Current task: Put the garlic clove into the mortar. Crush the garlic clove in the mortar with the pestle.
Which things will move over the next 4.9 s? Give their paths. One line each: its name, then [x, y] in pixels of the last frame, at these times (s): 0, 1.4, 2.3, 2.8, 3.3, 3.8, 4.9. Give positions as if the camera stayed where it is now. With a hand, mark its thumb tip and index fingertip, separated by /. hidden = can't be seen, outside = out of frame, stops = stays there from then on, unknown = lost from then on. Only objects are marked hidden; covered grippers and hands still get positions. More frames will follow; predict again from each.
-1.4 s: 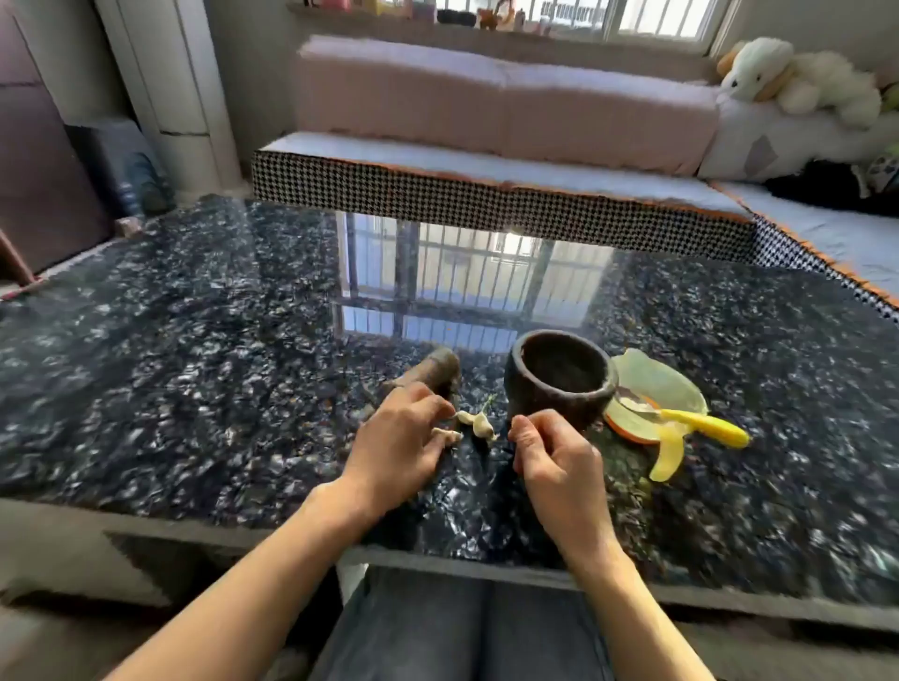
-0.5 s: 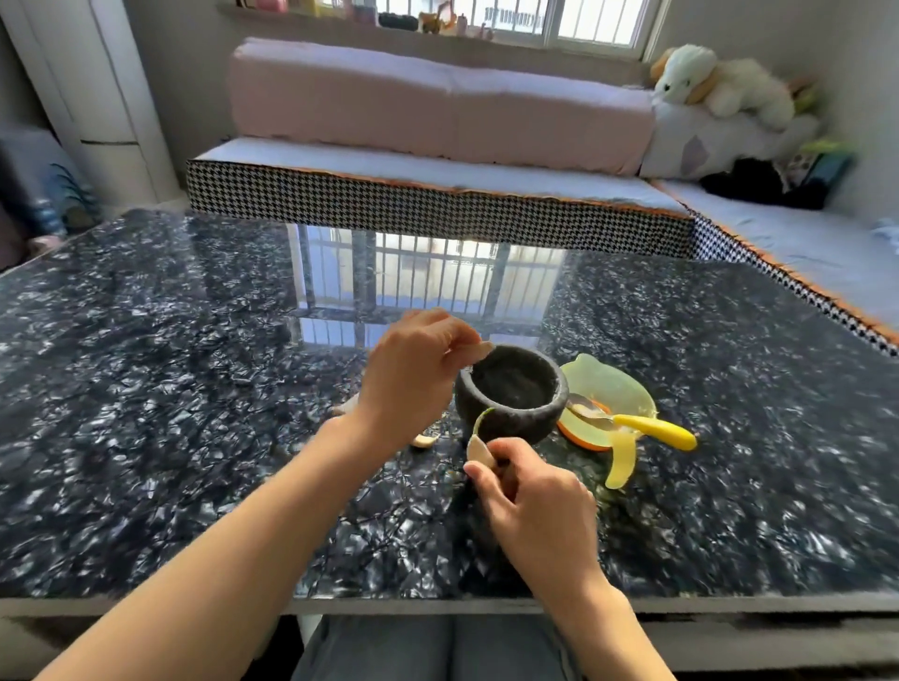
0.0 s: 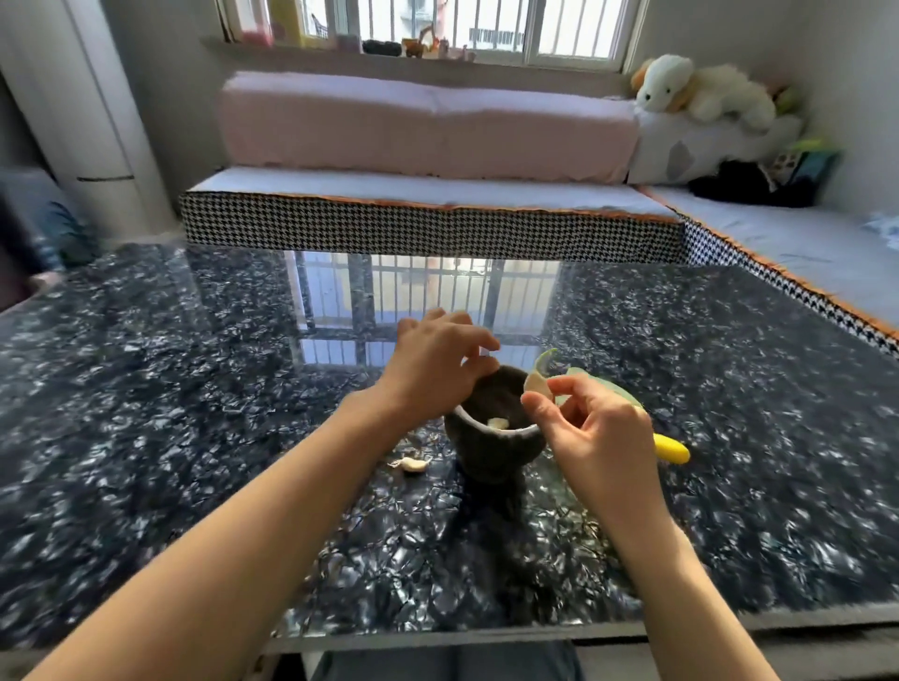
garlic clove with green sprout: [537, 385] [507, 411] hidden hidden hidden hidden hidden
gray stone pestle: [350, 433] [350, 433] [483, 340] [526, 363] [478, 408] [481, 402] [488, 414]
left hand: [497, 354]/[500, 344] [471, 360]/[471, 333] [510, 351]/[454, 265] [543, 461]/[484, 327] [534, 509]/[454, 348] stops
right hand: [522, 393]/[536, 390] [581, 410]/[551, 431] [459, 361]/[477, 306] [530, 329]/[528, 325] [479, 389]/[462, 384] [496, 293]/[484, 346] [473, 305]/[476, 352]

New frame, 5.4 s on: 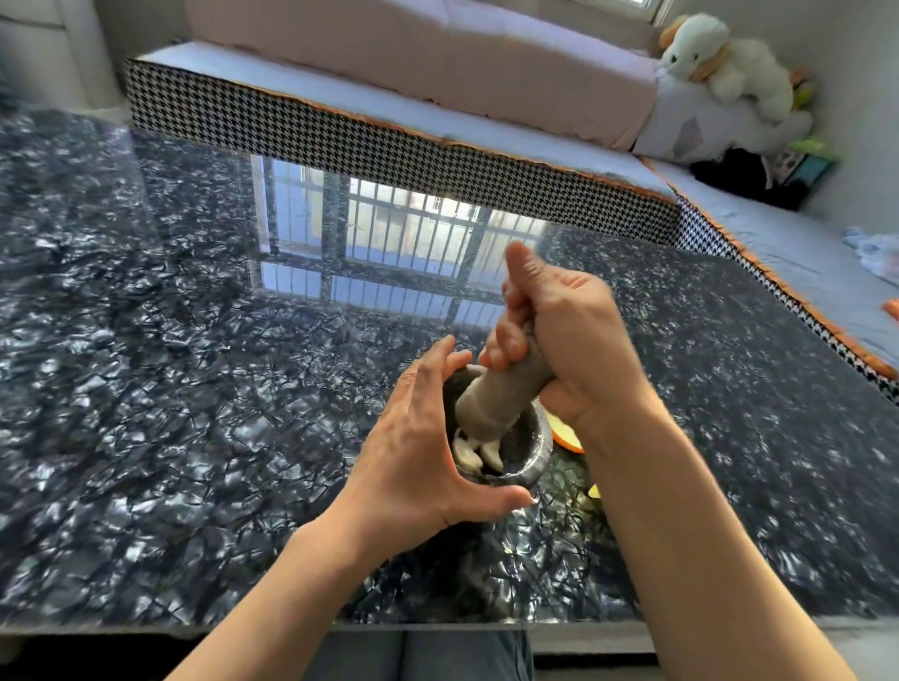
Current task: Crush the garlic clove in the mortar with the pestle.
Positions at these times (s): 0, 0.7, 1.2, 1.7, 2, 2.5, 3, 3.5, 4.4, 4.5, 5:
gray stone pestle: [511, 382] [485, 399] [487, 401] [497, 396] [486, 407] [482, 409] [484, 411] [487, 411] [492, 405] stops
left hand: [537, 506]/[463, 325] [532, 502]/[463, 330] [533, 505]/[467, 334] [535, 507]/[470, 339] [533, 503]/[468, 336] [533, 502]/[482, 343] [534, 504]/[476, 338] stops
right hand: [506, 242]/[509, 300] [450, 285]/[460, 336] [458, 278]/[469, 329] [473, 264]/[484, 316] [457, 289]/[464, 343] [449, 290]/[457, 346] [451, 292]/[458, 347] [457, 295]/[464, 347] [466, 289]/[471, 346] [463, 291]/[468, 347] [467, 290]/[476, 344]

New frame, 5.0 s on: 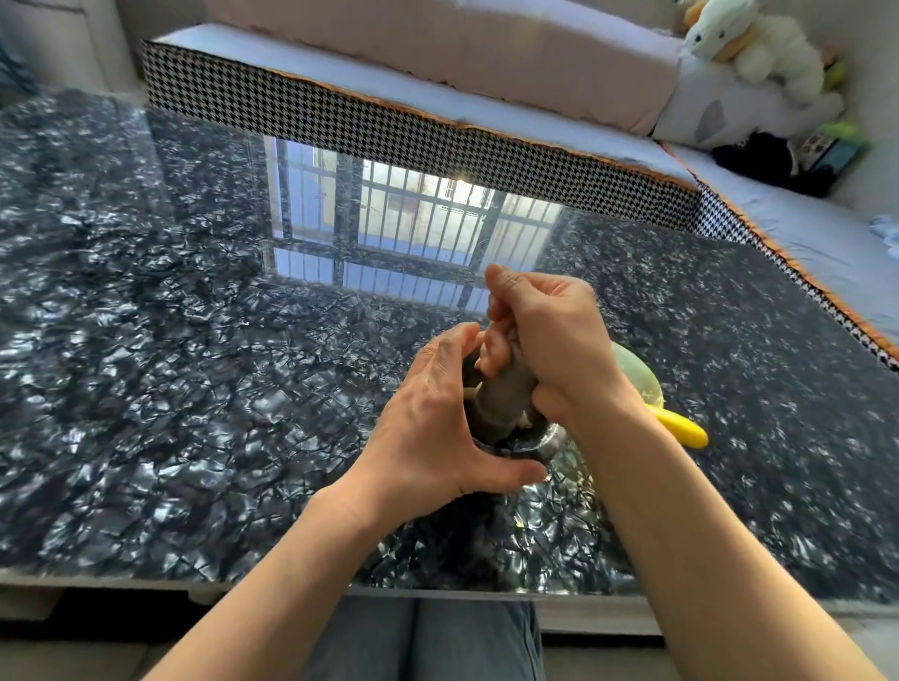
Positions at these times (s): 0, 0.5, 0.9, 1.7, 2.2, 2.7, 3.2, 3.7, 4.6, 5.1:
gray stone pestle: [511, 382] [511, 380] [491, 373] [525, 348] [496, 383] [501, 382] [500, 378] [519, 385] stops
right hand: [484, 264]/[493, 317] [486, 263]/[493, 316] [466, 262]/[471, 319] [518, 228]/[521, 284] [489, 256]/[493, 309] [477, 267]/[485, 324] [472, 273]/[478, 328] [487, 265]/[498, 321] [485, 256]/[495, 311] [471, 267]/[476, 328]

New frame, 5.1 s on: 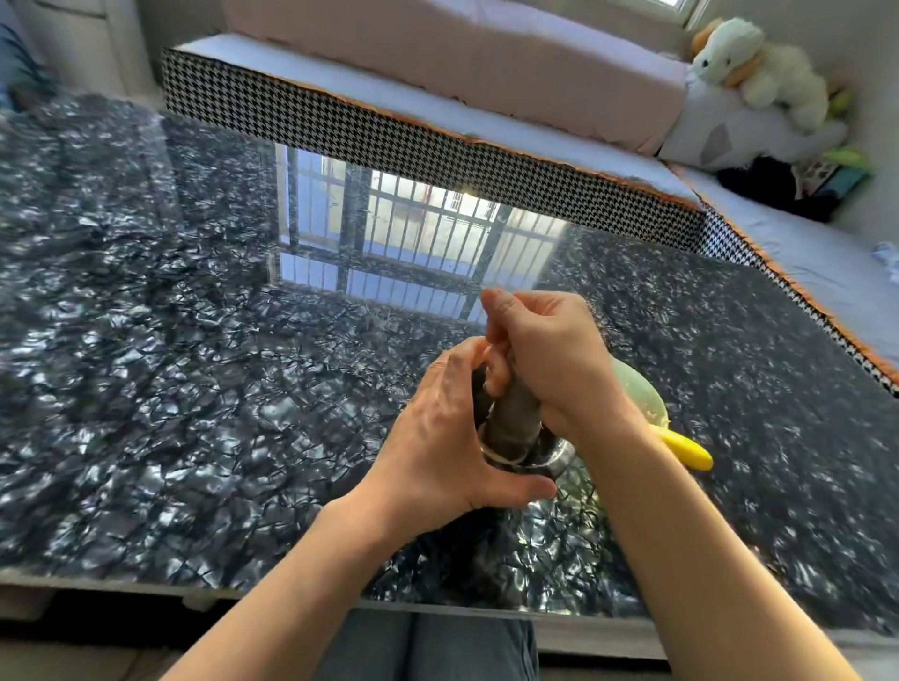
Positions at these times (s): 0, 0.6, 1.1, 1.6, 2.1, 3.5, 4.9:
right hand: [485, 284]/[488, 344] [483, 286]/[489, 346] [488, 281]/[496, 337] [484, 291]/[493, 354] [487, 285]/[493, 343] [512, 277]/[517, 329] [507, 284]/[512, 336]

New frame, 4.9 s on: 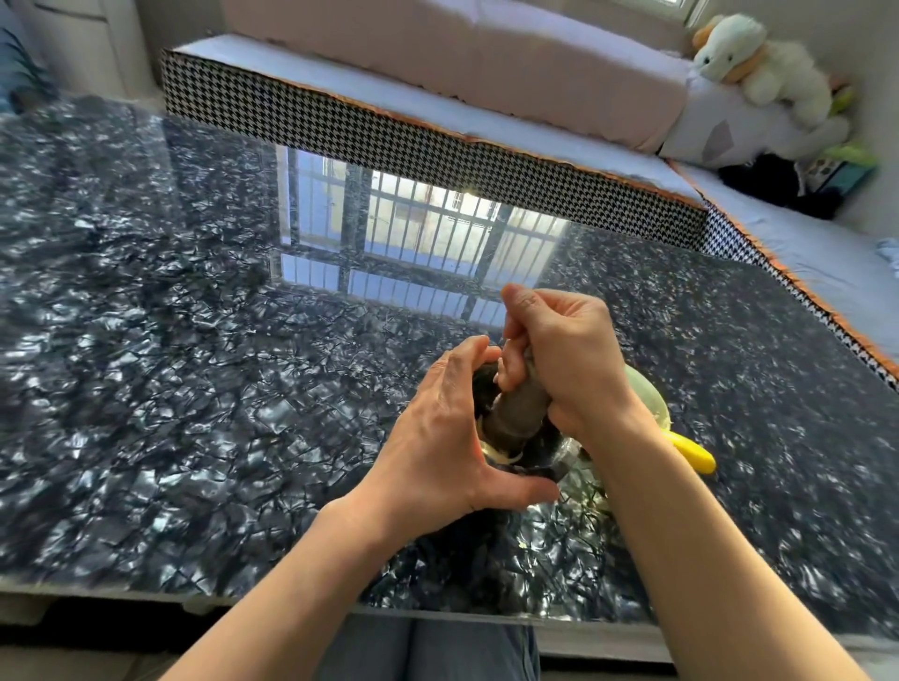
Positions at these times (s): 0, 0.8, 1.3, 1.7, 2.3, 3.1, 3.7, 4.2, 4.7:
gray stone pestle: [525, 397] [512, 406] [510, 405] [532, 369] [511, 407] [533, 356] [514, 402] [529, 399] [537, 389]
right hand: [505, 284]/[509, 337] [489, 291]/[497, 356] [484, 290]/[489, 349] [516, 255]/[521, 314] [480, 296]/[486, 357] [527, 241]/[531, 300] [481, 290]/[489, 353] [505, 284]/[514, 339] [515, 268]/[526, 317]

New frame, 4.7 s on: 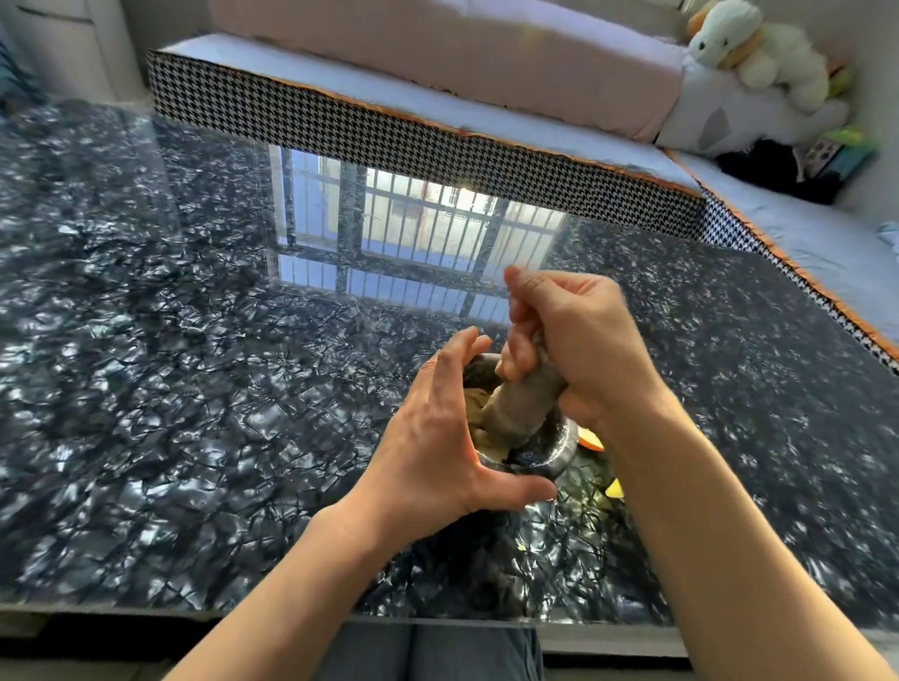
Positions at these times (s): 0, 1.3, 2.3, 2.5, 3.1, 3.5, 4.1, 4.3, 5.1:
gray stone pestle: [531, 388] [512, 403] [511, 401] [555, 343] [510, 400] [550, 352] [509, 403] [531, 385] [512, 402]
right hand: [505, 264]/[517, 314] [473, 291]/[484, 346] [470, 287]/[480, 340] [525, 215]/[535, 272] [487, 274]/[495, 331] [522, 230]/[532, 288] [477, 288]/[483, 344] [507, 261]/[516, 314] [478, 290]/[485, 348]

